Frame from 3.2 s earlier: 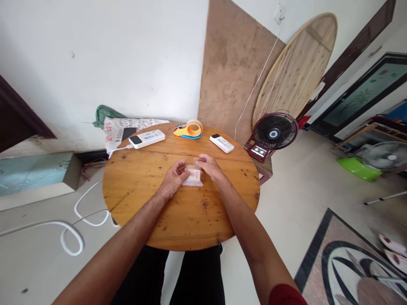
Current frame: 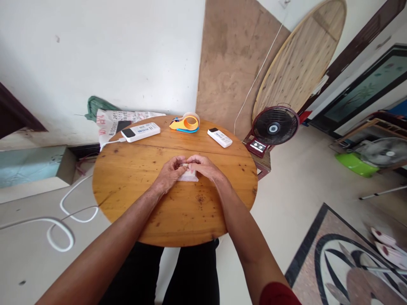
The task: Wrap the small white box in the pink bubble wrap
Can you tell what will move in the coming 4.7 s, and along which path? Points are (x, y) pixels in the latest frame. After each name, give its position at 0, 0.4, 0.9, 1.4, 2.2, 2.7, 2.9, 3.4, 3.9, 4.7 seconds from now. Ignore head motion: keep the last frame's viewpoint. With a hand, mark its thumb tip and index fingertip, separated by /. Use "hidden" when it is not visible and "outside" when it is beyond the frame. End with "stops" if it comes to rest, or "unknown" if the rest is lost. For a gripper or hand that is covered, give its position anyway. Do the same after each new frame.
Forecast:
left hand: (190, 167)/(186, 159) (190, 167)/(186, 160) (190, 167)/(186, 159) (185, 167)/(184, 158) (180, 166)/(177, 157) (184, 165)/(180, 157) (186, 164)/(181, 157) (188, 166)/(183, 157) (190, 168)/(185, 157) (191, 167)/(187, 157)
right hand: (188, 167)/(186, 164) (189, 164)/(187, 162) (188, 165)/(186, 162) (189, 163)/(187, 161) (193, 158)/(192, 157) (192, 161)/(190, 157) (191, 162)/(189, 157) (191, 164)/(188, 159) (192, 161)/(190, 158) (192, 166)/(190, 167)

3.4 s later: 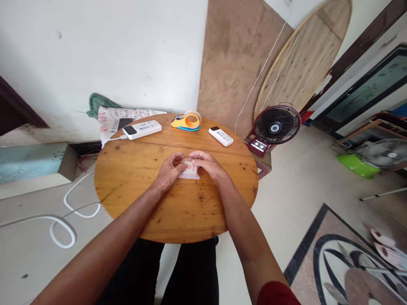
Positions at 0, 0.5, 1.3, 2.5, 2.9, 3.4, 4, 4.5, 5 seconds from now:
left hand: (189, 164)/(184, 155) (192, 166)/(187, 156) stops
right hand: (192, 163)/(190, 157) (193, 159)/(191, 157) (193, 165)/(191, 165) (192, 166)/(190, 167) (193, 162)/(191, 163) stops

